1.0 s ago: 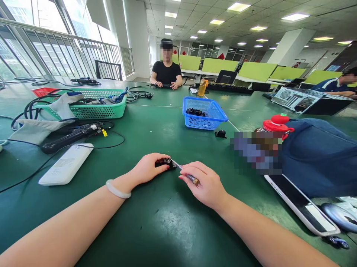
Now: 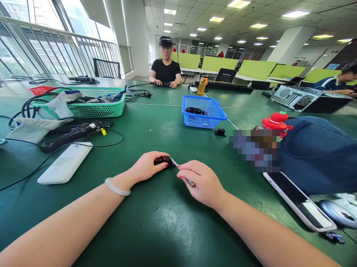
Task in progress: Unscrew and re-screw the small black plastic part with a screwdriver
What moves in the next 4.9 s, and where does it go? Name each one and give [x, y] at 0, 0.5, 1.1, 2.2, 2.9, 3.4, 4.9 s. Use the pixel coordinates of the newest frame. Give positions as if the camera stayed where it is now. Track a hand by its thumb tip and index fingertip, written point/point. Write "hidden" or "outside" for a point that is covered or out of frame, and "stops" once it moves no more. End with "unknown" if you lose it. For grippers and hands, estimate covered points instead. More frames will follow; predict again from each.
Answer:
screwdriver: [183, 173] [187, 172] [189, 179] [185, 178] [179, 178] [189, 180] [182, 187]
right hand: [183, 175]/[179, 176] [182, 177]/[182, 172] [181, 181]/[186, 184] [179, 182]/[179, 181] [174, 185]/[177, 183] [182, 182]/[183, 181] [176, 187]/[182, 189]

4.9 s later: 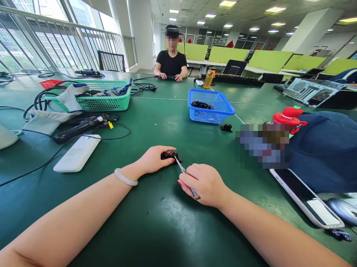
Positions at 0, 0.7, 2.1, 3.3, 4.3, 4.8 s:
screwdriver: [187, 179] [198, 179] [202, 173] [193, 178] [203, 177] [201, 176]
small black plastic clip: [173, 154] [176, 160] [176, 162] stops
black plastic mount piece: [174, 157] [177, 163] [177, 166] stops
black rectangular plastic frame: [175, 161] [178, 167] [178, 169] stops
left hand: [174, 161]/[177, 151] [177, 167]/[179, 156] [177, 170]/[179, 162] [177, 170]/[180, 161] stops
right hand: [181, 179]/[187, 181] [191, 186]/[194, 183] [197, 168]/[195, 178] [184, 184]/[191, 181] [200, 174]/[197, 179] [198, 175]/[196, 180]

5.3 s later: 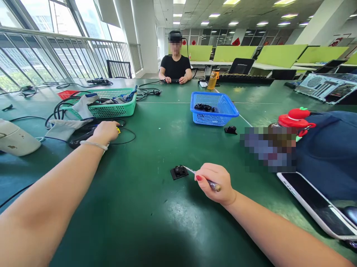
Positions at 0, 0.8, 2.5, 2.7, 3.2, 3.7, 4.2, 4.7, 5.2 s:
screwdriver: [202, 178] [202, 176] [201, 176] [201, 177] [203, 179] [203, 178] [202, 182] [197, 186] [188, 184]
right hand: [199, 176]/[198, 181] [198, 173]/[198, 180] [198, 174]/[197, 181] [198, 174]/[197, 181] [198, 177]/[198, 182] [198, 176]/[198, 181] [197, 184]/[197, 185] [191, 187]/[193, 189] [180, 192]/[191, 188]

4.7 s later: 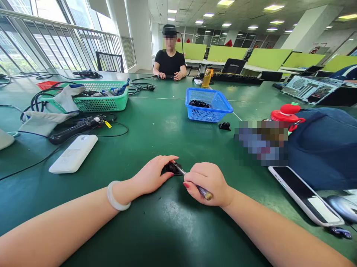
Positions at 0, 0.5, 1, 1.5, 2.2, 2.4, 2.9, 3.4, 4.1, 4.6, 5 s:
screwdriver: [193, 182] [184, 180] [193, 183] [193, 185] [195, 184] [195, 186] [189, 186] [198, 170] [197, 160] [190, 155] [185, 165]
small black plastic clip: [171, 165] [171, 164] [173, 166] [173, 166] [174, 165] [174, 165] [174, 166] [182, 164] [174, 149] [174, 147] [164, 154]
left hand: [172, 172]/[178, 158] [172, 171]/[175, 156] [172, 172]/[176, 158] [172, 173]/[176, 158] [173, 174]/[178, 161] [172, 174]/[178, 162] [172, 174]/[178, 162] [172, 174]/[179, 162] [173, 175]/[178, 158] [174, 172]/[177, 158] [165, 161]/[169, 149]
right hand: [187, 183]/[189, 184] [175, 188]/[186, 184] [184, 185]/[189, 185] [183, 190]/[190, 186] [186, 187]/[191, 186] [187, 192]/[190, 189] [179, 191]/[184, 188] [188, 166]/[191, 172] [191, 161]/[189, 161] [187, 158]/[184, 154] [182, 166]/[179, 166]

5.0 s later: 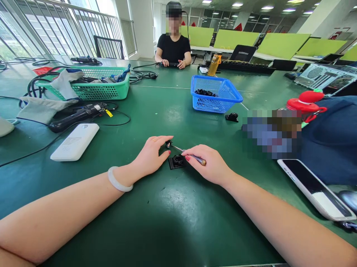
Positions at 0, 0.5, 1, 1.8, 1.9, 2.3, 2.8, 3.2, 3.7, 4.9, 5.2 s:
screwdriver: [190, 155] [193, 159] [194, 160] [193, 163] [192, 164] [190, 164] [187, 162] [193, 152] [191, 147] stops
black rectangular plastic frame: [177, 163] [177, 163] [177, 163] [177, 163] [177, 163] [177, 163] [177, 163] [177, 163] [177, 163] [181, 154] [185, 148]
left hand: [168, 151]/[172, 138] [167, 151]/[172, 144] [168, 152]/[172, 146] [167, 152]/[172, 145] [168, 152]/[172, 145] [169, 151]/[171, 144] [168, 149]/[169, 142] [168, 145]/[163, 141] [169, 148]/[166, 145] [170, 149]/[168, 148] [171, 150]/[168, 148]
right hand: [187, 156]/[183, 156] [191, 160]/[185, 161] [195, 160]/[187, 163] [193, 164]/[186, 165] [192, 164]/[185, 166] [189, 166]/[185, 167] [186, 166]/[181, 163] [189, 156]/[186, 151] [185, 157]/[188, 149] [185, 159]/[183, 146] [187, 153]/[187, 142]

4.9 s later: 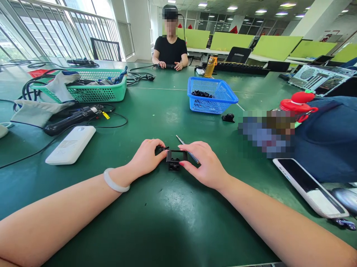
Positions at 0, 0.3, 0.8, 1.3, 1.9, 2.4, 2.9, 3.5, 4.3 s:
black plastic mount piece: [174, 165] [174, 165] [174, 165] [174, 165] [173, 163] [173, 163] [174, 164] [167, 158] hidden
black rectangular plastic frame: [177, 156] [181, 150] [181, 155] [179, 151] [177, 158] [176, 159] [184, 157] [180, 155] [179, 154]
left hand: [167, 151]/[165, 150] [168, 151]/[165, 150] [168, 153]/[166, 150] [168, 148]/[169, 144] [178, 171]/[179, 155] [179, 171]/[180, 152] [176, 172]/[179, 161] [177, 167]/[169, 155] [178, 176]/[184, 162]
right hand: [182, 161]/[179, 148] [184, 154]/[184, 143] [182, 160]/[181, 152] [182, 156]/[182, 149] [178, 169]/[173, 159] [180, 165]/[178, 155] [183, 161]/[181, 152] [183, 161]/[180, 152] [191, 155]/[188, 146]

